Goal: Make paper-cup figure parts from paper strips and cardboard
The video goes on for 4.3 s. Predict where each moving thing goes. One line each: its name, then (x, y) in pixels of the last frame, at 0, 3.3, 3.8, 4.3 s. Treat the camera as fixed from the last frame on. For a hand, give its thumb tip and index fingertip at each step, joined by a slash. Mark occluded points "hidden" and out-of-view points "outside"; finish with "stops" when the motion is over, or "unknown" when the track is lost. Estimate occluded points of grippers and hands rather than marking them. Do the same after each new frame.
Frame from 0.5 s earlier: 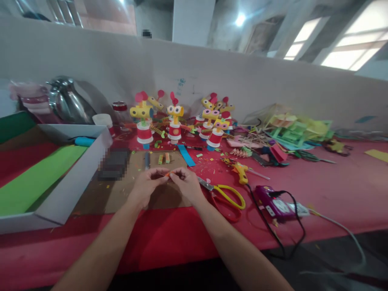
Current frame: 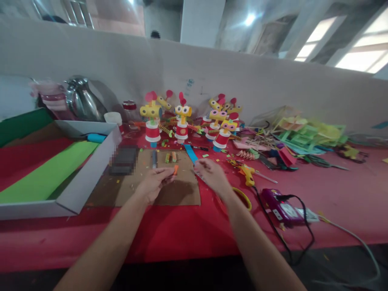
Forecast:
yellow hot glue gun: (247, 172) (205, 171) (239, 161) hidden
left hand: (175, 170)/(175, 170) (169, 168)/(166, 168) (172, 168)/(168, 165) (173, 170)/(163, 170)
right hand: (200, 164)/(199, 165) (198, 182)/(202, 179) (228, 165)/(232, 169) unknown

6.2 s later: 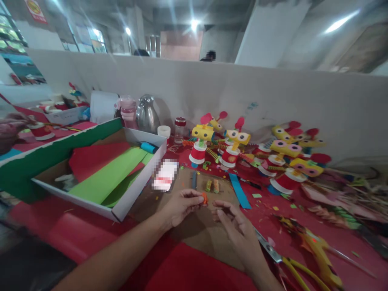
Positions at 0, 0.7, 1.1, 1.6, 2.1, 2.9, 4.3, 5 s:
small orange folded paper piece: (205, 199) (225, 208) (224, 209) (223, 209) (223, 208) (223, 211) (223, 212) (221, 213)
left hand: (206, 198)/(203, 196) (228, 210)/(220, 206) (227, 211)/(219, 207) (228, 211)/(220, 208) (228, 211)/(221, 208) (225, 212)/(222, 207) (225, 217)/(229, 212) (226, 212)/(220, 209)
right hand: (218, 208)/(215, 202) (225, 212)/(222, 207) (224, 214)/(221, 210) (223, 214)/(221, 209) (223, 214)/(222, 215) (225, 214)/(226, 209) (226, 215)/(220, 212) (220, 215)/(217, 213)

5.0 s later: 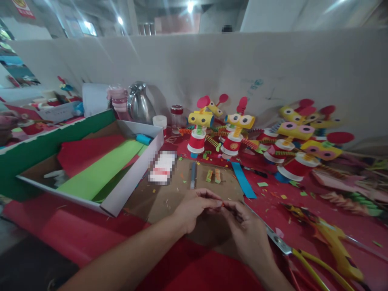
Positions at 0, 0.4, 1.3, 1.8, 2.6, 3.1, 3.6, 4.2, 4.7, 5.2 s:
small orange folded paper piece: (222, 205) (223, 204) (219, 205) (219, 194) (222, 194) (221, 195) (223, 195) (222, 196) (222, 195) (219, 197)
yellow hot glue gun: (328, 234) (328, 234) (328, 234) (325, 233) (313, 243) (292, 245) (282, 245) (287, 247) (293, 250) (326, 222)
left hand: (227, 204)/(221, 201) (226, 205)/(222, 202) (222, 203)/(222, 201) (216, 196)/(218, 190) (216, 195)/(220, 189) (218, 196)/(221, 190) (221, 198)/(222, 191) stops
right hand: (221, 207)/(218, 205) (221, 206)/(219, 204) (292, 213)/(289, 209) (324, 244)/(335, 251) (293, 248)/(297, 244) (277, 258)/(284, 239) (269, 257)/(271, 242) (271, 261)/(280, 238) (279, 264)/(284, 248) (320, 223)/(330, 241)

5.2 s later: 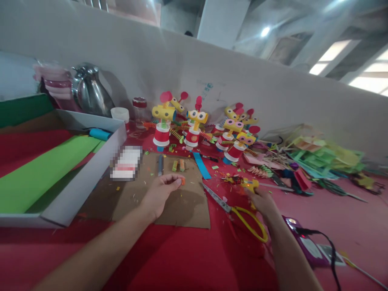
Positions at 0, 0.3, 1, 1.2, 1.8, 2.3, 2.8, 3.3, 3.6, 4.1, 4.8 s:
left hand: (182, 181)/(184, 178) (176, 178)/(179, 177) (180, 189)/(182, 190) (177, 191)/(183, 191) (179, 192)/(182, 198) (176, 188)/(183, 193) (177, 188)/(182, 192) (174, 188)/(182, 183) (178, 190)/(185, 182) (184, 182)/(183, 180) (183, 182)/(186, 178)
right hand: (246, 187)/(250, 197) (240, 187)/(239, 185) (187, 213)/(184, 214) (187, 214)/(184, 214) (226, 212)/(224, 204) (232, 219)/(229, 210) (210, 202)/(204, 196) (184, 189)/(178, 187) (186, 187)/(181, 185) (185, 182)/(183, 181) (189, 182)/(185, 180)

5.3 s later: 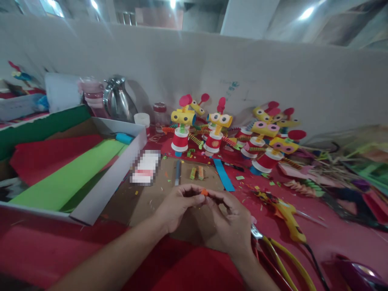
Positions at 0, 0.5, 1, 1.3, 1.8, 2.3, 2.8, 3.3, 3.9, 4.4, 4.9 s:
small orange folded paper piece: (204, 192) (203, 200) hidden hidden hidden (200, 197) (201, 195) (202, 194) (203, 183) (202, 183) (199, 185)
left hand: (208, 197)/(206, 192) (205, 202)/(203, 186) (205, 201)/(203, 189) (207, 201)/(204, 187) (200, 207)/(193, 190) (206, 203)/(205, 201) (206, 199)/(207, 201) (206, 196)/(203, 201) (189, 181)/(187, 182) (190, 190)/(196, 195) (192, 205)/(205, 208)
right hand: (209, 197)/(206, 192) (205, 203)/(199, 189) (208, 202)/(196, 194) (210, 201)/(196, 193) (207, 203)/(194, 198) (209, 200)/(198, 193) (210, 202)/(199, 193) (207, 199)/(201, 190) (210, 193)/(205, 180) (206, 189)/(203, 178) (201, 189)/(198, 183)

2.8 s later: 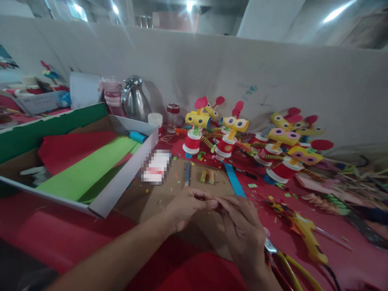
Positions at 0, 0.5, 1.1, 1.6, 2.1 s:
small orange folded paper piece: (214, 200) (214, 199) (214, 187) (213, 187) (211, 189)
left hand: (221, 205)/(221, 206) (219, 201)/(216, 207) (201, 184)/(199, 185) (202, 193)/(207, 199) (203, 209)/(217, 213)
right hand: (223, 207)/(214, 198) (220, 204)/(214, 194) (222, 198)/(216, 184) (217, 194)/(214, 182) (214, 193)/(210, 187)

